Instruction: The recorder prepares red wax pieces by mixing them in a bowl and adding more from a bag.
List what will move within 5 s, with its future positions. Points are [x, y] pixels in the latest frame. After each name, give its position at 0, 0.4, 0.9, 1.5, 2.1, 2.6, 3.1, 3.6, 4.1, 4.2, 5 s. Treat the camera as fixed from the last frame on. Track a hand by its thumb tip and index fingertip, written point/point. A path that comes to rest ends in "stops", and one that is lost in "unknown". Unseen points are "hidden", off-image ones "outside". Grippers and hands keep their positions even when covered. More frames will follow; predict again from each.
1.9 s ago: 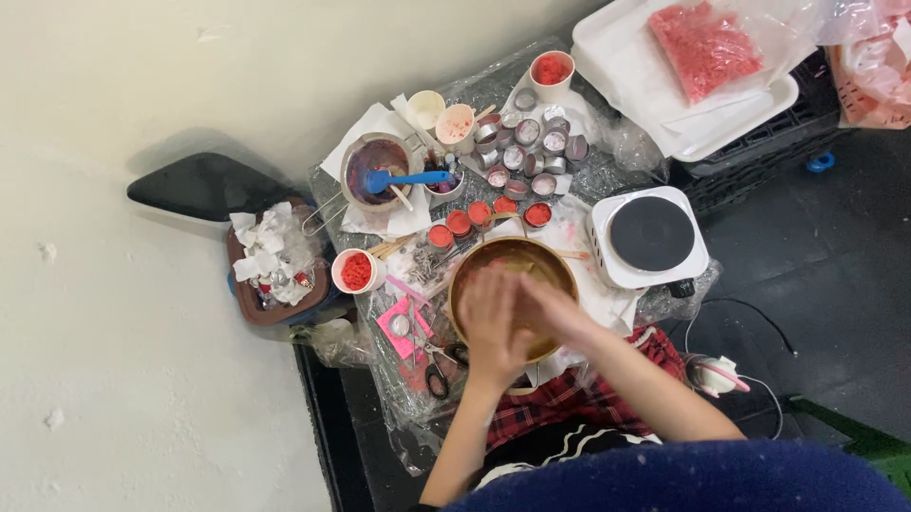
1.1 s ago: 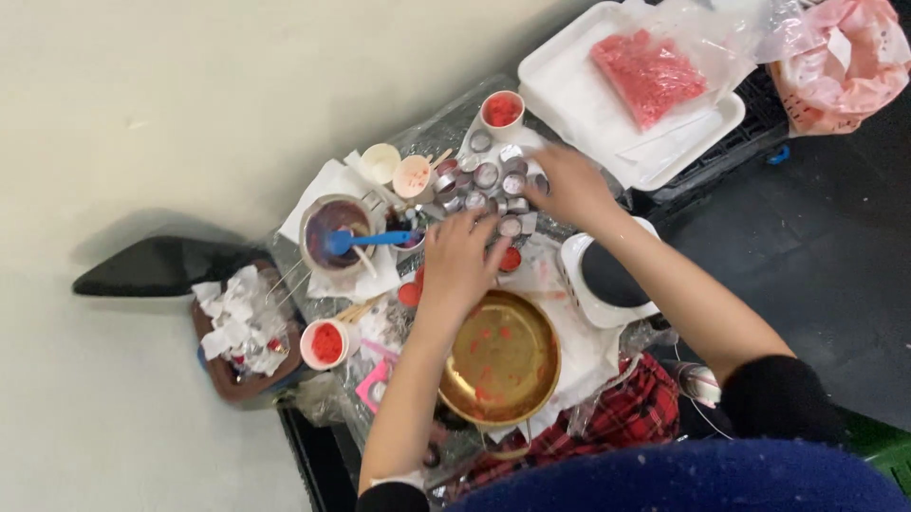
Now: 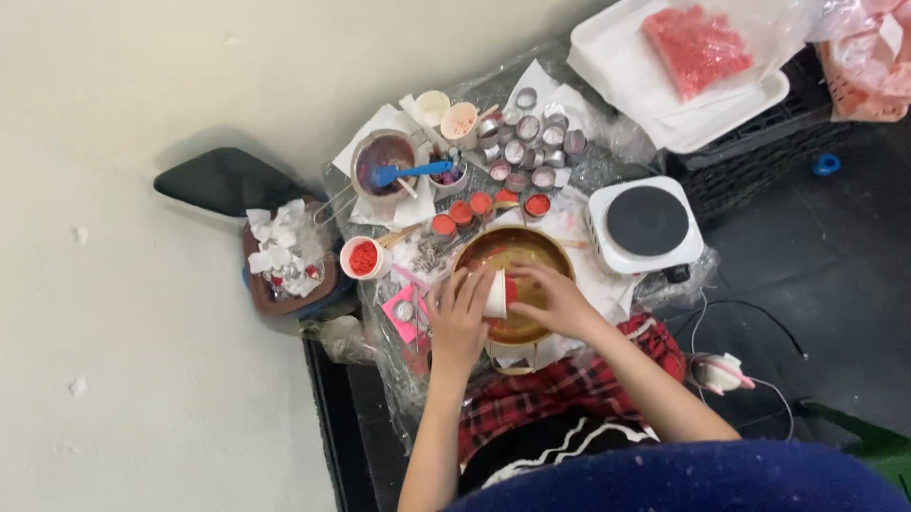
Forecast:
white paper cup with red wax bits: [494, 294] [475, 285] [454, 298] [458, 300] [477, 307] [478, 300] [485, 299] [474, 296] [465, 301] [464, 301] [479, 303]
left hand: [480, 318]/[489, 273] [460, 296]/[483, 266] [464, 319]/[427, 281] [468, 320]/[431, 286] [476, 327]/[453, 290] [472, 317]/[463, 286] [465, 318]/[477, 287] [455, 309]/[469, 285] [469, 318]/[435, 279] [471, 318]/[435, 281] [471, 326]/[465, 283]
right hand: [512, 302]/[512, 269] [531, 294]/[528, 277] [477, 325]/[467, 281] [507, 314]/[501, 272] [525, 302]/[503, 286] [514, 327]/[489, 308] [515, 324]/[499, 302] [517, 326]/[512, 314] [520, 307]/[511, 285] [518, 310]/[511, 292] [520, 306]/[496, 291]

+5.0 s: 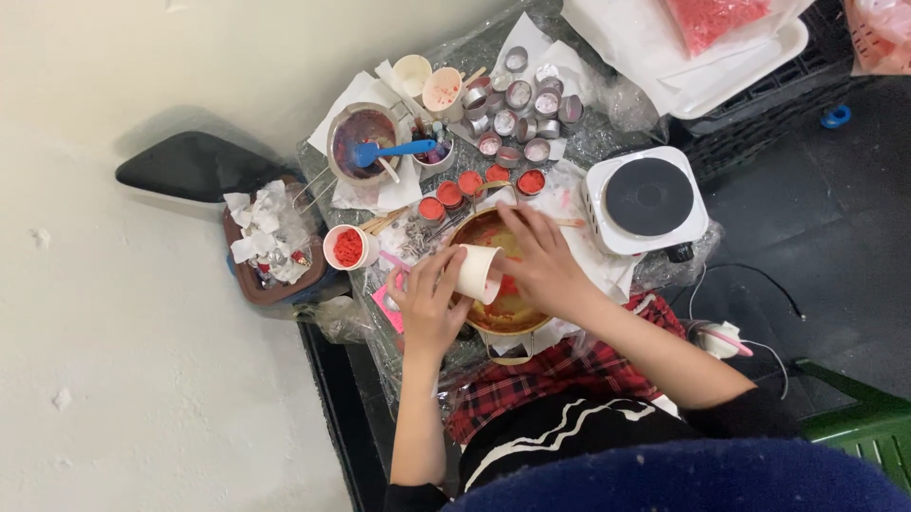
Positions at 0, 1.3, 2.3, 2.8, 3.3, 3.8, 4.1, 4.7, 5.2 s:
white paper cup with red wax bits: [477, 272] [458, 278] [441, 106] stops
clear zip bag of red wax pieces: [722, 20] [722, 20] [722, 20] [722, 20] [722, 20] [722, 20] [722, 20] outside [630, 98]
left hand: [469, 296]/[462, 252] [474, 301]/[429, 271] [481, 272]/[453, 244] [538, 280]/[540, 240] [523, 306]/[508, 265] [574, 251]/[567, 213] [666, 148]/[661, 110] [696, 114]/[681, 101] [563, 98]/[597, 94]
right hand: [520, 274]/[494, 259] [518, 301]/[526, 283] [442, 127]/[442, 66] [541, 253]/[503, 261] [535, 278]/[486, 291] [700, 216]/[670, 188] [794, 54]/[797, 46] [774, 23]/[799, 15] [653, 145]/[663, 134]

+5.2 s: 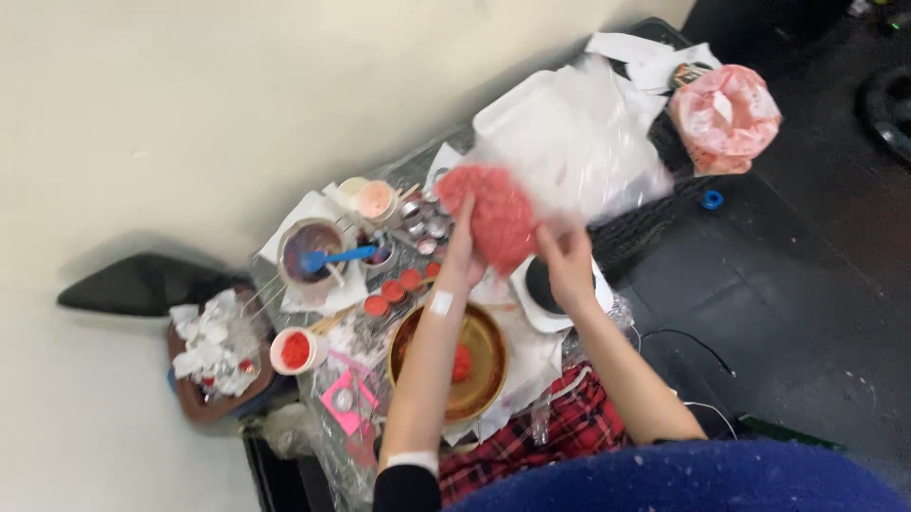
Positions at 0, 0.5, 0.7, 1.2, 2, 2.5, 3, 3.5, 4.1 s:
clear zip bag of red wax pieces: [524, 192] [376, 369] [373, 384] [352, 409] [369, 404] [393, 379] [396, 383] [363, 400] [347, 407]
long white plastic spoon: [335, 273] [335, 273] [335, 273] [335, 273] [509, 296] [434, 357] [443, 360] [486, 332] [512, 351]
left hand: [470, 197]/[499, 191] [327, 419]/[322, 400] [317, 445]/[320, 426] [289, 479]/[301, 447] [304, 468]/[309, 436] [330, 427]/[323, 398] [339, 430]/[339, 407] [300, 454]/[299, 429] [280, 469]/[280, 443]
right hand: [549, 226]/[555, 217] [472, 347]/[468, 323] [454, 366]/[457, 350] [390, 317]/[370, 293] [558, 280]/[541, 285] [479, 344]/[468, 339] [485, 337]/[474, 339] [524, 317]/[512, 320] [543, 352]/[533, 355]

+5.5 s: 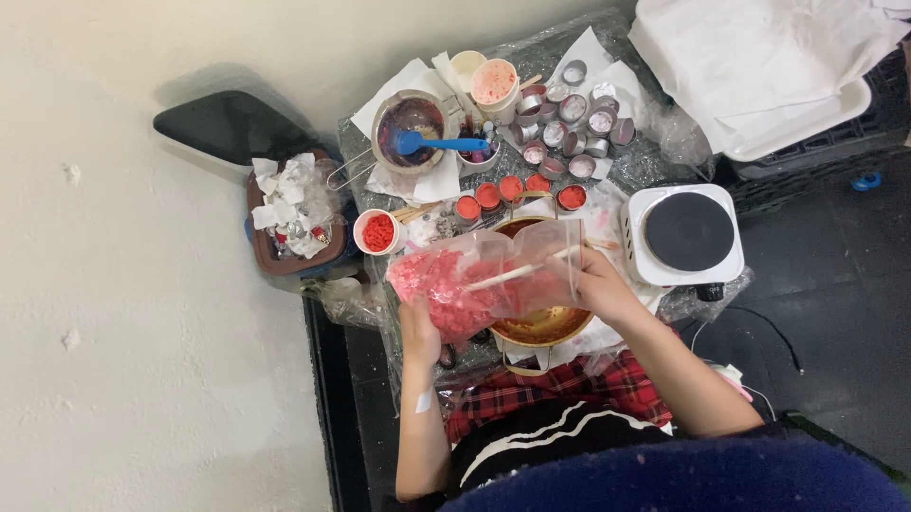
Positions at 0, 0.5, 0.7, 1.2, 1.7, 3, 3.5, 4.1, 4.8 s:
clear zip bag of red wax pieces: [477, 279] [465, 278] [441, 281] [423, 288] [453, 285] [457, 277] [423, 287] [428, 288] [459, 288]
long white plastic spoon: [510, 274] [552, 258] [591, 256] [619, 270] [570, 259] [541, 264] [620, 256] [596, 273] [562, 259]
left hand: [419, 293]/[436, 279] [384, 298]/[405, 276] [359, 305]/[383, 285] [335, 312]/[358, 292] [363, 300]/[387, 279] [383, 299]/[407, 278] [334, 310]/[360, 282] [343, 306]/[371, 279] [375, 295]/[401, 272]
right hand: [552, 262]/[537, 269] [609, 252]/[594, 257] [644, 256]/[630, 252] [659, 293]/[644, 286] [620, 271]/[606, 268] [587, 258]/[572, 257] [677, 261]/[662, 259] [641, 289]/[626, 288] [605, 251]/[594, 257]

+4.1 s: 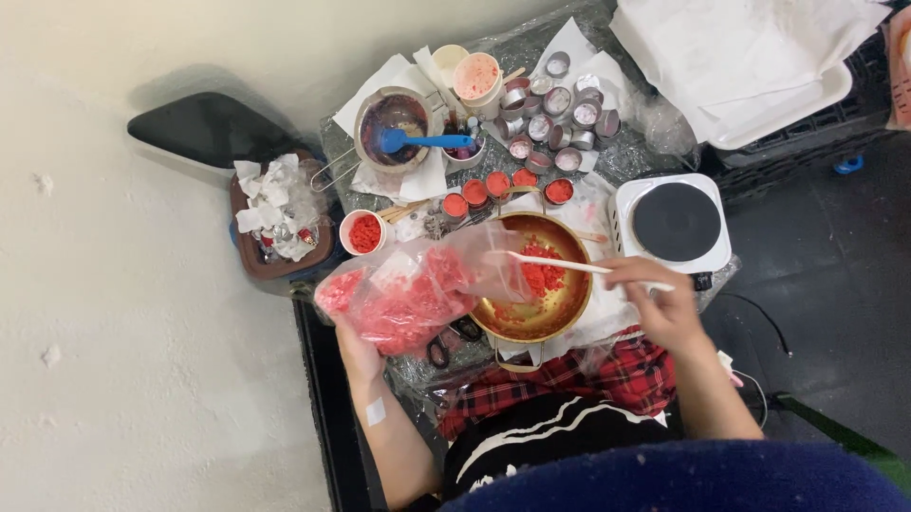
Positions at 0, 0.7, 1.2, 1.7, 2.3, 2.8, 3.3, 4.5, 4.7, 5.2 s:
clear zip bag of red wax pieces: [416, 287] [447, 286] [442, 276] [439, 274] [438, 275] [452, 276] [443, 279] [418, 289] [429, 287] [446, 282]
long white plastic spoon: [581, 266] [547, 253] [517, 258] [512, 262] [508, 261] [497, 272] [520, 247] [589, 261] [548, 259] [518, 273]
left hand: [330, 310]/[357, 281] [362, 297]/[388, 272] [358, 296]/[382, 268] [354, 297]/[379, 268] [358, 299]/[382, 266] [389, 297]/[407, 270] [363, 304]/[384, 273] [325, 312]/[355, 274] [338, 306]/[367, 270] [357, 298]/[383, 265]
right hand: [626, 280]/[611, 280] [589, 243]/[578, 250] [554, 241]/[549, 251] [551, 241]/[543, 252] [548, 239]/[542, 250] [530, 259]/[517, 263] [562, 239]/[552, 240] [638, 268]/[622, 267] [591, 270]/[576, 270] [559, 265]/[548, 274]

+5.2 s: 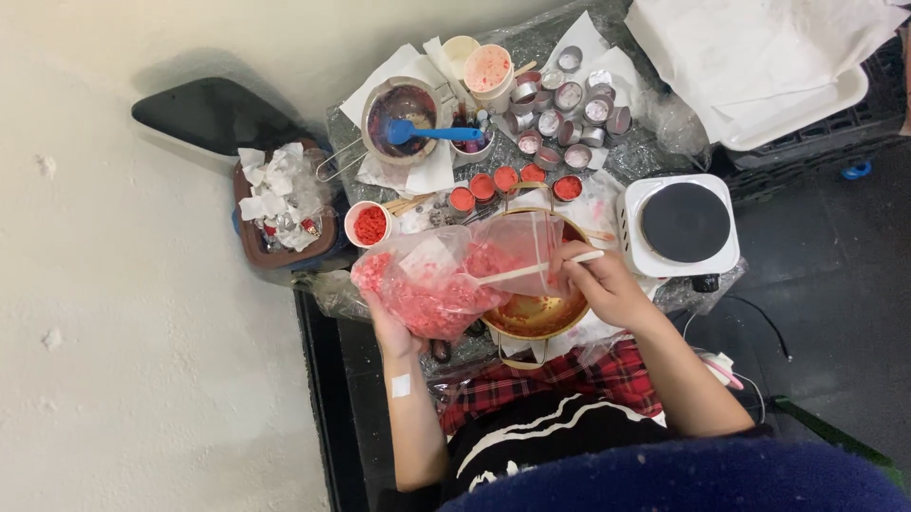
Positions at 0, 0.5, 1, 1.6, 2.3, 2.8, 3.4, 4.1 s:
clear zip bag of red wax pieces: [451, 276] [454, 272] [454, 272] [400, 285] [387, 294] [413, 266] [641, 165] outside
long white plastic spoon: [525, 270] [501, 278] [525, 260] [624, 255] [475, 150] [441, 140] stops
left hand: [361, 290]/[388, 257] [374, 291]/[396, 258] [377, 286]/[394, 259] [304, 316]/[331, 273] [297, 329]/[317, 285] [327, 308]/[350, 263] [486, 197]/[535, 184] [770, 59]/[774, 57]
right hand: [568, 263]/[557, 272] [538, 271]/[529, 275] [572, 251]/[564, 261] [658, 269]/[645, 266] [489, 159]/[481, 145] [504, 278]/[487, 227] [791, 155]/[802, 125] outside

